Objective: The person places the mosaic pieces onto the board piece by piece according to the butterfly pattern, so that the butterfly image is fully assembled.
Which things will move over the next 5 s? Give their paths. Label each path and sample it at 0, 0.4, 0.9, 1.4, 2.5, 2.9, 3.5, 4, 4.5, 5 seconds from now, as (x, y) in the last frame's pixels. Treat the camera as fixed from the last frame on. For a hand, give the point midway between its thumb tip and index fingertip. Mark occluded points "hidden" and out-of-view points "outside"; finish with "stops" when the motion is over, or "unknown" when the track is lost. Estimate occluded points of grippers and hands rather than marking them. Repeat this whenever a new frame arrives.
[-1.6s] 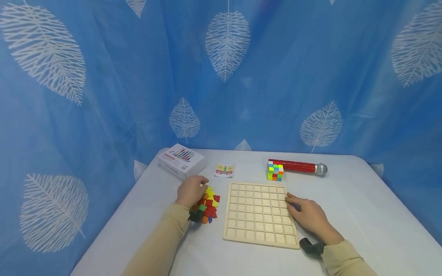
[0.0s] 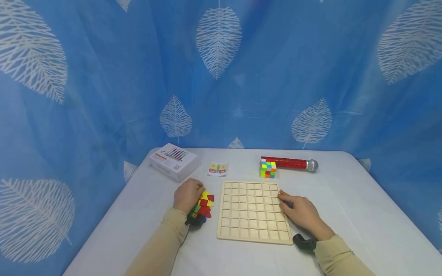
yellow mosaic piece: hidden hidden (215, 187) (216, 187) (218, 187) (223, 187) (225, 191) stops
left hand: (204, 190) (204, 190) (204, 189) (217, 190) (219, 183) (223, 185) (227, 190) (228, 194) (226, 194) (212, 188)

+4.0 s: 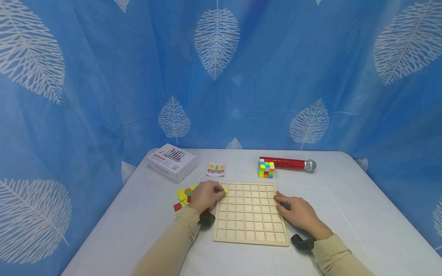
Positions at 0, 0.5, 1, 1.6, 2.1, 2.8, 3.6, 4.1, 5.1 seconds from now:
yellow mosaic piece: hidden hidden hidden hidden hidden hidden (198, 194) (200, 189) (230, 191)
left hand: (226, 194) (225, 194) (211, 189) (202, 194) (202, 192) (200, 197) (202, 197) (203, 191) (230, 191)

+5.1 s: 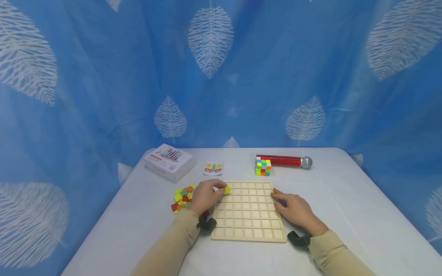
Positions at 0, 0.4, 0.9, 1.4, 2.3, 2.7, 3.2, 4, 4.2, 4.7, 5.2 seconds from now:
yellow mosaic piece: hidden hidden hidden hidden hidden (203, 193) (203, 192) (236, 189) stops
left hand: (227, 190) (230, 190) (230, 189) (231, 192) (202, 189) (204, 194) (205, 194) (235, 187) (238, 189) stops

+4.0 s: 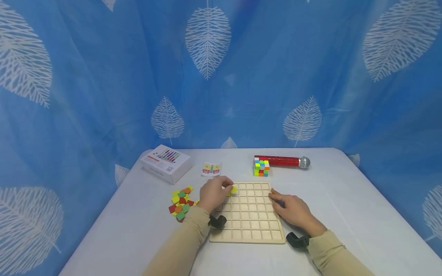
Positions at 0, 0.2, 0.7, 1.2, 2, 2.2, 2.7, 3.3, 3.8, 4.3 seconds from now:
orange round mosaic piece: (187, 191) (187, 191) (187, 191) (187, 191) hidden hidden hidden (200, 186) (227, 189) (241, 192)
left hand: (233, 188) (236, 190) (236, 192) (236, 192) (217, 183) (200, 184) (190, 193) (202, 188) (229, 192) (246, 197)

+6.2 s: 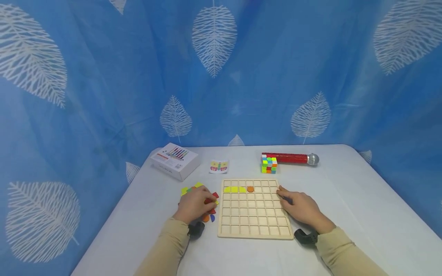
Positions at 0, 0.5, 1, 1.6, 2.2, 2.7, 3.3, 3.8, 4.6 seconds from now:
yellow mosaic piece: (216, 202) (218, 201) (219, 198) (239, 193) (260, 189) stops
yellow mosaic piece: (199, 186) (199, 186) (199, 186) (199, 186) (199, 186) (199, 186) (199, 185) (199, 185) (243, 184)
left hand: (217, 206) (219, 203) (220, 199) (243, 187) (261, 187) (260, 191) (210, 182) (200, 187) (243, 182)

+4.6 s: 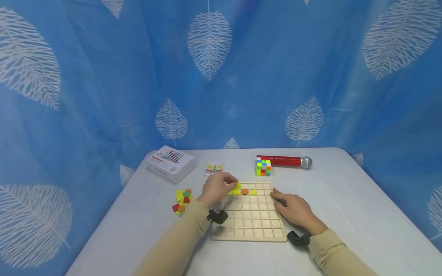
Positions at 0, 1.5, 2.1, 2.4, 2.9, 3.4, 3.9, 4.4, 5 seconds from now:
yellow mosaic piece: (238, 186) (260, 190) stops
left hand: (238, 184) (192, 187) (192, 197) (202, 202) (201, 201) (188, 205) (177, 203) (173, 197) (175, 198)

